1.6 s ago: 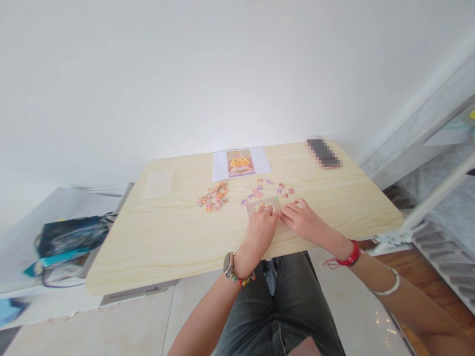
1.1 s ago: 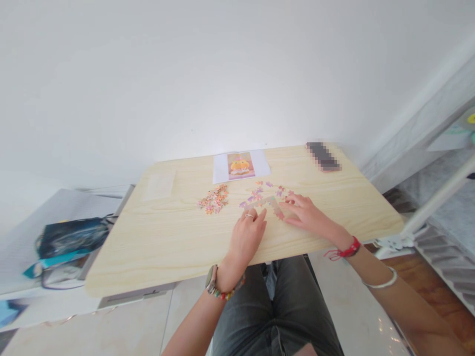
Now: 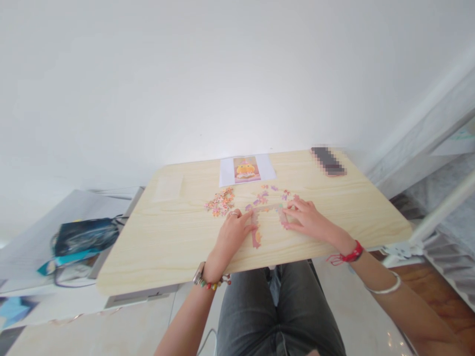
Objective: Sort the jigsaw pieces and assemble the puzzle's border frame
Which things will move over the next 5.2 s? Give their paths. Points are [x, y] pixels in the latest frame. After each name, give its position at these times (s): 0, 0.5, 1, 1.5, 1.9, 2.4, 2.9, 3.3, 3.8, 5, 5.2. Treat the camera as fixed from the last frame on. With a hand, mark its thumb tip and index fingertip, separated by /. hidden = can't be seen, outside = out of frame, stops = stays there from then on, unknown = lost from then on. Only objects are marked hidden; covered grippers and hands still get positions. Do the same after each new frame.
orange and pink puzzle piece: [265, 186] [265, 186] [265, 186] [265, 186] [265, 186] [272, 192] [285, 227] stops
left hand: [253, 225]/[253, 212] [242, 226]/[243, 215] [239, 232]/[240, 222] [242, 229]/[244, 220] [245, 231]/[244, 217] [247, 230]/[247, 218] [278, 244]/[280, 232] [283, 244]/[285, 234] [282, 244]/[284, 234] [280, 236]/[281, 233] [273, 239]/[274, 235]
right hand: [286, 226]/[281, 214] [297, 200]/[293, 199] [267, 194]/[266, 194] [272, 191]/[271, 192] [266, 188]/[266, 190] [273, 196]/[273, 196] [289, 230]/[287, 229] [287, 231]/[285, 230] [289, 229]/[290, 232] [299, 202]/[294, 199] [296, 199]/[296, 200]

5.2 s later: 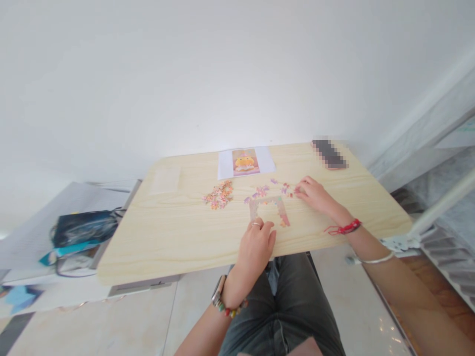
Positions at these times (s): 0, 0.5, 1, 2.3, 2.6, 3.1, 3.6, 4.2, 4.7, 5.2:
pink-red puzzle piece: [296, 192] [296, 207] [287, 228] stops
left hand: [272, 232]/[273, 228] [275, 236]/[276, 233] [281, 242]/[283, 236] [282, 239]/[285, 230] [280, 239]/[284, 231] [251, 220]/[253, 206] [251, 219]/[250, 204] [246, 213]/[244, 197] [239, 225]/[238, 217] [243, 225]/[243, 228]
right hand: [296, 192]/[296, 194] [296, 210]/[296, 208] [288, 231]/[289, 229] [288, 231]/[287, 229] [288, 232]/[285, 230] [294, 223]/[287, 213] [282, 216]/[278, 205] [283, 201]/[278, 195] [259, 187]/[259, 190] [292, 188]/[290, 189]

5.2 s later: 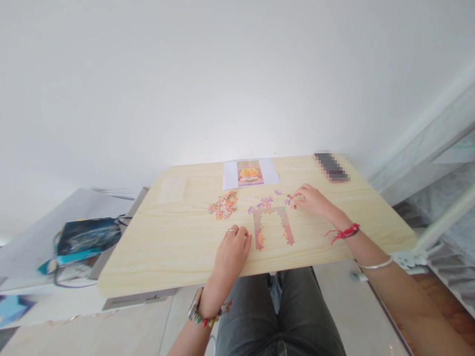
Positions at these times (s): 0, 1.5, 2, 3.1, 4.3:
magenta puzzle piece: [293, 200] [269, 241] [271, 250] [273, 252] [281, 252]
left hand: [247, 236]/[247, 239] [248, 244]/[250, 243] [259, 248]/[260, 247] [256, 248]/[260, 246] [274, 254]/[276, 254]
right hand: [295, 200]/[293, 200] [274, 240]/[276, 241] [278, 249]/[277, 250] [278, 256]/[273, 253] [286, 255]/[284, 252]

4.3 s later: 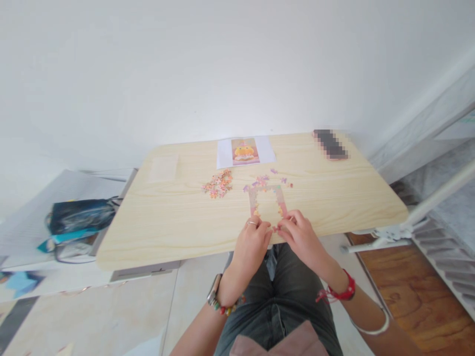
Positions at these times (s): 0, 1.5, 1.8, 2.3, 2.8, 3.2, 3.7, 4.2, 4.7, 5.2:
magenta puzzle piece: [275, 228] [287, 222] [287, 223] [286, 223] [284, 223] [285, 223] [285, 223] [285, 223] [285, 223] hidden
dark red puzzle piece: [292, 185] [292, 185] [292, 185] [292, 185] [292, 185] [291, 185] [293, 200] [291, 200] [288, 199] [271, 217]
left hand: [269, 230]/[270, 230] [279, 231]/[285, 223] [278, 232]/[285, 220] [261, 222]/[265, 211] [250, 220]/[253, 209] [248, 219]/[250, 210] [246, 219]/[247, 211] [252, 219]/[254, 209] [257, 220]/[259, 215] [254, 224]/[258, 216]
right hand: [280, 230]/[278, 228] [290, 225]/[285, 225] [290, 225]/[285, 223] [293, 223]/[286, 219] [286, 222]/[279, 209] [293, 186]/[290, 187] [295, 200]/[298, 204] [293, 196]/[293, 200] [294, 198]/[292, 199] [277, 216]/[278, 216]

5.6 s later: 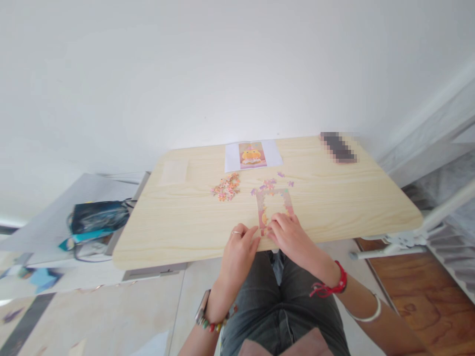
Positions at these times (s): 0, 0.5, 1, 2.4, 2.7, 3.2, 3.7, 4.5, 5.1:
left hand: [256, 237]/[259, 228] [258, 233]/[262, 230] [259, 229]/[263, 227] [257, 227]/[261, 228] [257, 227]/[262, 228] [260, 227]/[261, 212] [257, 227]/[262, 212] [252, 221]/[252, 209] [243, 225]/[245, 215]
right hand: [267, 232]/[269, 231] [266, 230]/[268, 230] [266, 230]/[268, 230] [266, 233]/[266, 234] [268, 232]/[267, 234] [290, 219]/[284, 210] [291, 216]/[283, 199] [297, 189]/[291, 185] [266, 182]/[267, 184]

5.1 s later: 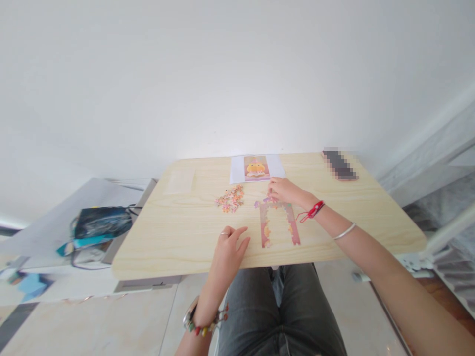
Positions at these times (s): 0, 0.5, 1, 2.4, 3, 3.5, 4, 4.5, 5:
pink-purple puzzle piece: [271, 194] [271, 194] [278, 244] [266, 251] stops
left hand: [246, 238]/[248, 228] [248, 238]/[250, 229] [253, 243]/[256, 233] [259, 249]/[264, 242] [259, 249]/[265, 239] [254, 240]/[257, 234] stops
right hand: [269, 195]/[270, 197] [269, 192]/[271, 193] [277, 243]/[281, 246] [268, 250]/[270, 252] [268, 251]/[267, 252] [288, 203]/[285, 206] [276, 199]/[276, 201] [279, 199]/[277, 200] [288, 207]/[287, 205]

